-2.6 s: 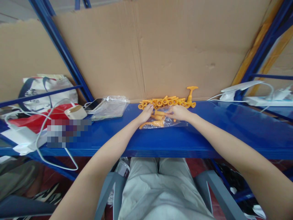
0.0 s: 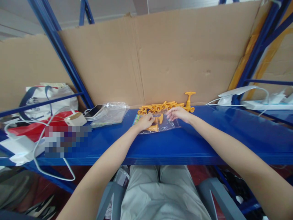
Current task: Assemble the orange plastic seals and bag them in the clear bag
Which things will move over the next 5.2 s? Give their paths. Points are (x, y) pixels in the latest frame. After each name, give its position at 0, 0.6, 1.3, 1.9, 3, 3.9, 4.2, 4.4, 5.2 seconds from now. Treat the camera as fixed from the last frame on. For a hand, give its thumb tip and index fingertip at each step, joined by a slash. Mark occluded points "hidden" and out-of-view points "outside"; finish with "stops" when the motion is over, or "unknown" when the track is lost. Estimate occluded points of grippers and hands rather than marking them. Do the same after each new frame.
orange T-shaped plastic seal: (191, 109) (191, 110) (196, 98) (175, 117) (161, 121) (157, 120) stops
left hand: (154, 118)/(152, 121) (153, 117)/(152, 121) (154, 117)/(152, 121) (154, 117)/(153, 121) (146, 113)/(148, 118) (144, 112)/(142, 115) (144, 113)/(144, 116) stops
right hand: (170, 115)/(166, 114) (187, 112)/(188, 110) (192, 100)/(194, 94) (172, 122)/(176, 121) (163, 124)/(163, 124) (166, 120)/(166, 123) (166, 120)/(169, 124) (165, 122)/(164, 123) (163, 122)/(168, 128)

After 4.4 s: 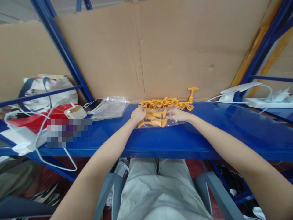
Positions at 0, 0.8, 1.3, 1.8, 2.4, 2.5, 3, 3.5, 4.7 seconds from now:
orange T-shaped plastic seal: (189, 107) (189, 107) (189, 107) (189, 107) (189, 107) (189, 107) (189, 107) (189, 107) (184, 116)
right hand: (165, 117)/(164, 119) (163, 117)/(168, 123) (165, 124)/(167, 127) (165, 118)/(169, 121) (163, 118)/(169, 119) (163, 117)/(169, 119) (179, 105)/(180, 108) (185, 108)/(189, 108) (174, 119)/(169, 118)

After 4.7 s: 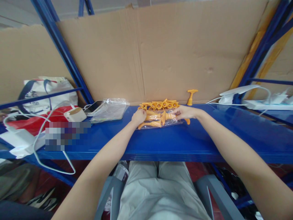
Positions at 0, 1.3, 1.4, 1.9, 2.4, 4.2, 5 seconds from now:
orange T-shaped plastic seal: (185, 118) (166, 118) (166, 118) (168, 119) (170, 116) (158, 118) (157, 118)
left hand: (144, 111)/(144, 114) (156, 111)/(148, 113) (156, 111)/(148, 113) (158, 112)/(155, 112) (159, 116)/(158, 118) (149, 110)/(149, 109) (148, 106)/(152, 111)
right hand: (174, 121)/(169, 120) (164, 118)/(161, 115) (166, 115)/(163, 113) (169, 117)/(170, 116) (168, 112)/(166, 112) (160, 121)/(161, 120) (167, 119)/(170, 120)

